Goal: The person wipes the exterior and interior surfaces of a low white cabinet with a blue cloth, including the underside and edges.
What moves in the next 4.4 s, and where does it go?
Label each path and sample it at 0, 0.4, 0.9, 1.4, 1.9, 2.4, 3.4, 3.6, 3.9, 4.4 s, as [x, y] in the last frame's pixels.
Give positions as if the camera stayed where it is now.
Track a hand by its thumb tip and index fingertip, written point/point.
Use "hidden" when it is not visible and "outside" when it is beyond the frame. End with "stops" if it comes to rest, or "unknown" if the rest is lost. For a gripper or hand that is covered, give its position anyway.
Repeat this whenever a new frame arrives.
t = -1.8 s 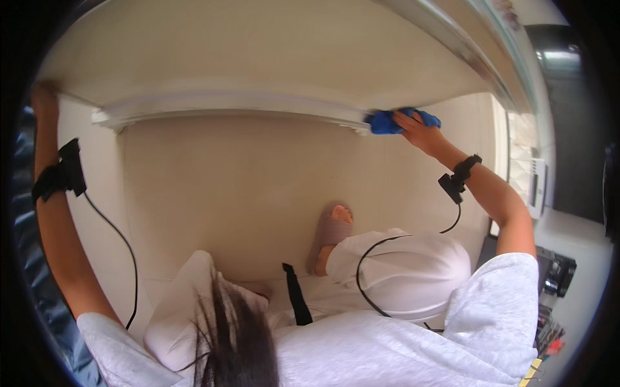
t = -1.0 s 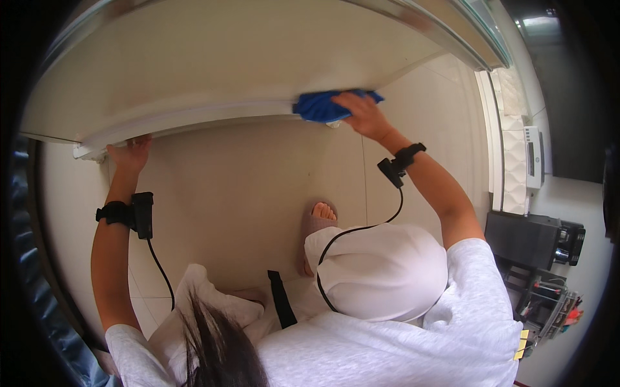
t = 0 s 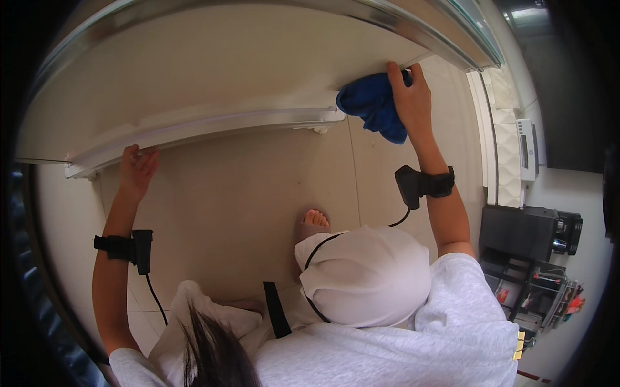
blue cloth: [374, 104] [375, 103] [379, 103] [330, 118] [181, 129] [99, 147] [143, 105] [184, 124] [109, 100] [65, 144]
left hand: [134, 145]/[139, 149] [134, 145]/[139, 150] [134, 145]/[140, 150] [137, 143]/[146, 144] [128, 165]/[137, 160] [105, 184]/[113, 178] [100, 178]/[123, 167] [103, 177]/[125, 168] [105, 175]/[129, 161] [107, 187]/[127, 170]
right hand: [390, 66]/[400, 70] [390, 66]/[401, 71] [396, 65]/[404, 72] [334, 131]/[335, 117] [190, 142]/[162, 141] [109, 159]/[83, 166] [160, 116]/[125, 120] [199, 124]/[174, 129] [124, 108]/[90, 116] [65, 161]/[53, 159]

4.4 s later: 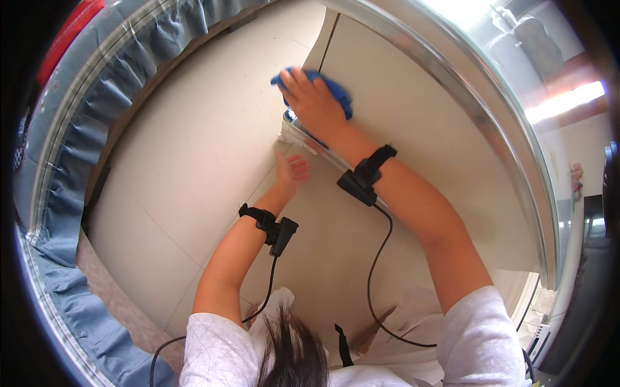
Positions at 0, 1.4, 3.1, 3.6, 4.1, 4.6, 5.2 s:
blue cloth: [315, 92] [371, 192] [306, 135] [385, 205] [477, 283] [381, 224] [420, 253]
left hand: [279, 148]/[301, 155] [284, 146]/[299, 155] [270, 160]/[291, 159] [288, 146]/[309, 154] [278, 137]/[293, 145] [285, 144]/[302, 148] [306, 147]/[315, 154]
right hand: [300, 101]/[290, 84] [365, 208]/[353, 193] [298, 139]/[280, 130] [381, 212]/[365, 204] [460, 282]/[459, 274] [389, 240]/[380, 233] [432, 251]/[436, 240]

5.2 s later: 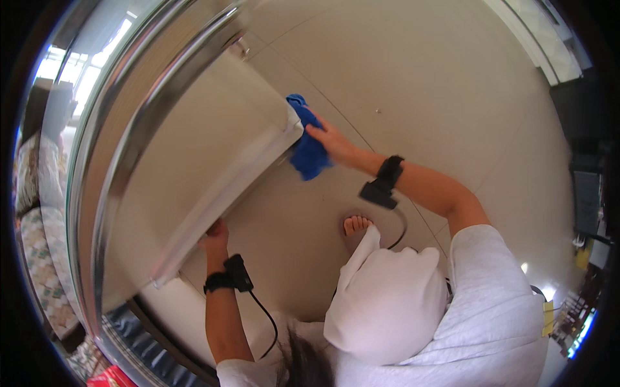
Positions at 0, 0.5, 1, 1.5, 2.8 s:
blue cloth: [309, 143] [262, 83] [342, 149] [294, 118] [252, 183]
left hand: [190, 230]/[195, 226] [190, 236]/[193, 233] [191, 236]/[194, 231] [195, 232]/[201, 220] [179, 271]/[185, 261]
right hand: [309, 128]/[304, 111] [245, 73]/[237, 64] [338, 134]/[325, 126] [267, 105]/[259, 98] [267, 193]/[244, 203]

